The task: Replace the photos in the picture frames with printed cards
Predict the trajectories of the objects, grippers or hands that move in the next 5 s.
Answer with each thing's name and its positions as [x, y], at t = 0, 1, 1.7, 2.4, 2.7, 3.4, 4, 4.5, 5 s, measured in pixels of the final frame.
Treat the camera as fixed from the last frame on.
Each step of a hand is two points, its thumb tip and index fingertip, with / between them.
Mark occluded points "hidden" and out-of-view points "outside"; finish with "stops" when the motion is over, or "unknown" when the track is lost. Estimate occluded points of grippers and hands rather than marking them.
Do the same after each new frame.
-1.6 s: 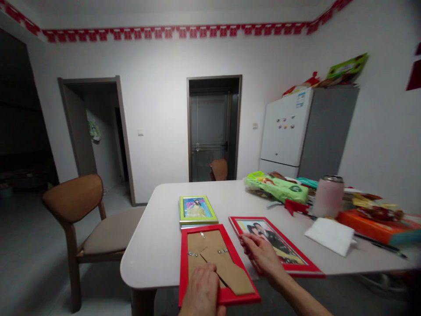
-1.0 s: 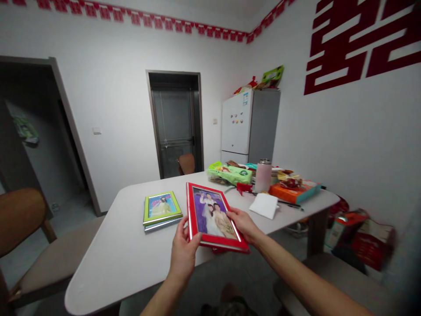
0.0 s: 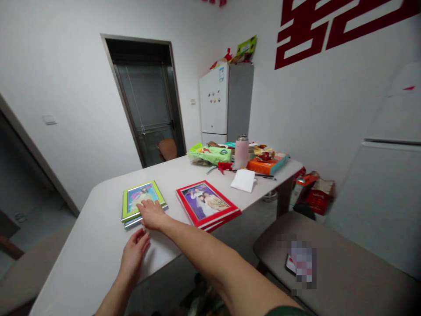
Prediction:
green picture frame: [143, 198] [133, 230] [168, 254] [172, 254] [170, 253] [168, 252] [169, 250] [167, 245] [163, 242]
brown backing board with stand: hidden hidden [125, 291] [138, 278] [122, 288] [116, 290] [126, 280] [126, 275] [113, 277]
blue photo with cream printed card: [143, 197] [134, 229] hidden hidden hidden hidden hidden hidden hidden
left hand: [149, 233]/[146, 229] [132, 239]/[132, 233] [167, 286]/[177, 262] [157, 315]/[158, 276] [162, 313]/[156, 270] [162, 308]/[159, 269] [163, 307]/[158, 267] [163, 296]/[158, 262] [159, 287]/[154, 259]
right hand: [142, 219]/[139, 208] [157, 260]/[152, 242] [191, 221]/[189, 223] [181, 233]/[177, 237] [175, 266]/[167, 261] [155, 270]/[152, 270] [150, 233]/[152, 235] [154, 229]/[151, 223] [163, 242]/[162, 241]

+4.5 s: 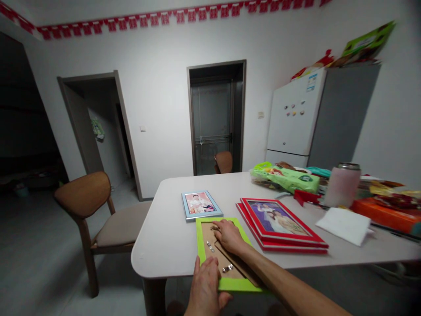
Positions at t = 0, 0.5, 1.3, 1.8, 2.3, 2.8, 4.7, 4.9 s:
green picture frame: [226, 253] [224, 247] [224, 246] [229, 244] [229, 249] [228, 253] [240, 248] [234, 244]
brown backing board with stand: [224, 251] [222, 244] [175, 250] [169, 245] stops
blue photo with cream printed card: hidden hidden [223, 244] [224, 240] [192, 242] [193, 252] [235, 243] [231, 239]
left hand: [223, 296]/[222, 261] [223, 285]/[219, 257] [161, 253]/[163, 245] [218, 263]/[210, 236] [180, 245]/[179, 230] [173, 269]/[173, 256] [231, 258]/[219, 243] [228, 260]/[217, 244]
right hand: [217, 231]/[213, 224] [229, 246]/[227, 245] [244, 244]/[242, 231] [240, 237]/[236, 218] [248, 243]/[244, 228] [250, 250]/[246, 239] [251, 229]/[245, 226] [244, 227]/[239, 224]

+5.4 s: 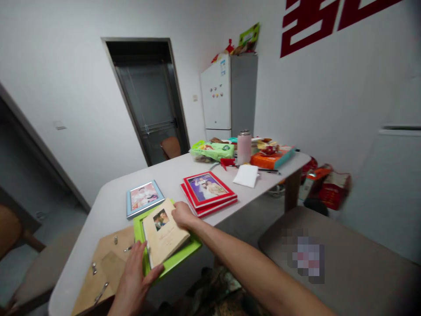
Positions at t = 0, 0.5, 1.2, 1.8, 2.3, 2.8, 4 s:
green picture frame: [166, 238] [161, 242] [163, 238] [163, 238] [160, 241] [160, 240] [156, 242]
brown backing board with stand: [107, 268] [107, 268] [112, 268] [110, 269] [165, 235] [164, 236] [161, 237]
blue photo with cream printed card: [164, 232] [159, 239] [162, 237] [162, 237] hidden hidden hidden
left hand: [157, 261]/[146, 244] [159, 273]/[149, 251] [100, 292]/[97, 273] [102, 300]/[97, 279] [162, 265]/[161, 252] [164, 279]/[159, 255] [161, 281]/[155, 253]
right hand: [174, 213]/[173, 212] [167, 221]/[172, 219] [110, 291]/[112, 265] [114, 291]/[111, 262] [181, 243]/[170, 236] [173, 226]/[171, 226] [169, 272]/[161, 268]

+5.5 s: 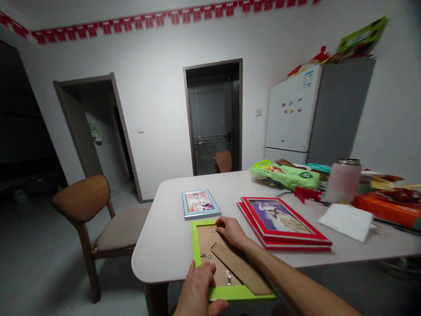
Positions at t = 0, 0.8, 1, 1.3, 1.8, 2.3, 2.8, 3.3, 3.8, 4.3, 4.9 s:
green picture frame: [226, 258] [223, 260] [225, 262] [224, 250] [271, 205] [277, 214] [281, 217] stops
light blue picture frame: [200, 203] [200, 203] [200, 203] [200, 203] [200, 203] [200, 203] [202, 222] [205, 220] [218, 247] [222, 252] [219, 251]
brown backing board with stand: hidden hidden hidden hidden hidden hidden hidden [245, 234] [225, 242] [222, 249] [219, 248]
blue photo with cream printed card: hidden hidden hidden hidden [270, 204] [277, 214] [281, 216] stops
pink photo with cream printed card: [199, 202] [199, 202] [199, 202] [199, 202] [199, 202] [199, 202] [203, 220] hidden hidden hidden hidden
left hand: [220, 308]/[219, 272] [218, 311]/[216, 270] [231, 314]/[227, 281] [233, 290]/[235, 264] [258, 219]/[244, 206] [240, 218]/[233, 208] [226, 259]/[218, 235] [224, 233]/[210, 213] [203, 271]/[192, 253] [217, 281]/[213, 264] [220, 295]/[215, 282]
right hand: [219, 228]/[216, 225] [211, 224]/[212, 224] [213, 218]/[215, 224] [245, 225]/[242, 229] [289, 208]/[284, 198] [290, 204]/[285, 197] [237, 243]/[232, 233] [236, 235]/[232, 221] [231, 257]/[225, 250] [238, 244]/[231, 240] [229, 269]/[219, 269]

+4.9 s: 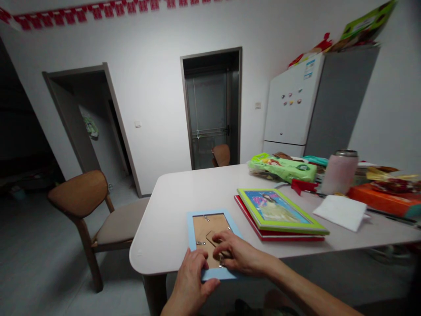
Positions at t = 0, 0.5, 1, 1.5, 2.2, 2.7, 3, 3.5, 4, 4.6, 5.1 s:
light blue picture frame: [214, 242] [217, 245] [216, 244] [216, 243] [226, 244] [224, 240] [221, 232] [220, 240] stops
brown backing board with stand: [214, 241] [216, 241] [212, 241] [211, 241] [181, 234] [174, 247] [155, 246] stops
pink photo with cream printed card: hidden hidden hidden hidden [221, 240] [221, 240] [216, 228] [187, 238] [190, 240] [201, 229] [217, 237]
left hand: [215, 285]/[210, 273] [216, 282]/[210, 272] [215, 284]/[210, 273] [215, 285]/[210, 272] [170, 239]/[168, 230] [165, 251]/[162, 237] [229, 253]/[221, 226] [172, 246]/[172, 237] [183, 259]/[181, 244] [194, 232]/[195, 224] [212, 269]/[206, 246]
right hand: [224, 260]/[215, 260] [202, 241]/[198, 241] [206, 219]/[207, 221] [226, 253]/[218, 240] [219, 230]/[216, 220] [240, 229]/[237, 216] [230, 223]/[231, 203] [238, 234]/[235, 224] [210, 236]/[208, 225] [214, 224]/[209, 217] [231, 225]/[224, 215]

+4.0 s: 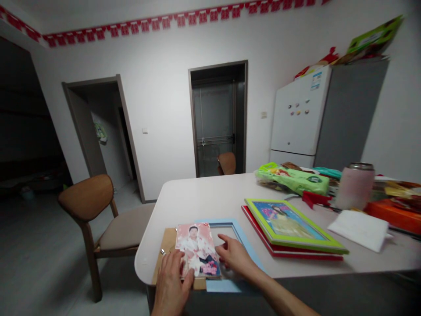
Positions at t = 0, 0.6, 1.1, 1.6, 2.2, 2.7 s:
brown backing board with stand: [169, 248] [169, 248] [169, 248] [169, 248] [180, 256] [204, 256]
pink photo with cream printed card: [198, 250] [212, 239] [228, 249] [226, 249] [231, 241] [231, 241]
left hand: [190, 270]/[188, 254] [204, 242]/[204, 233] [221, 283]/[215, 258] [225, 287]/[223, 269] [170, 291]/[173, 256] [216, 289]/[213, 255]
right hand: [218, 247]/[215, 235] [223, 234]/[218, 227] [240, 236]/[232, 226] [237, 238]/[233, 232] [187, 273]/[188, 256] [233, 272]/[218, 256]

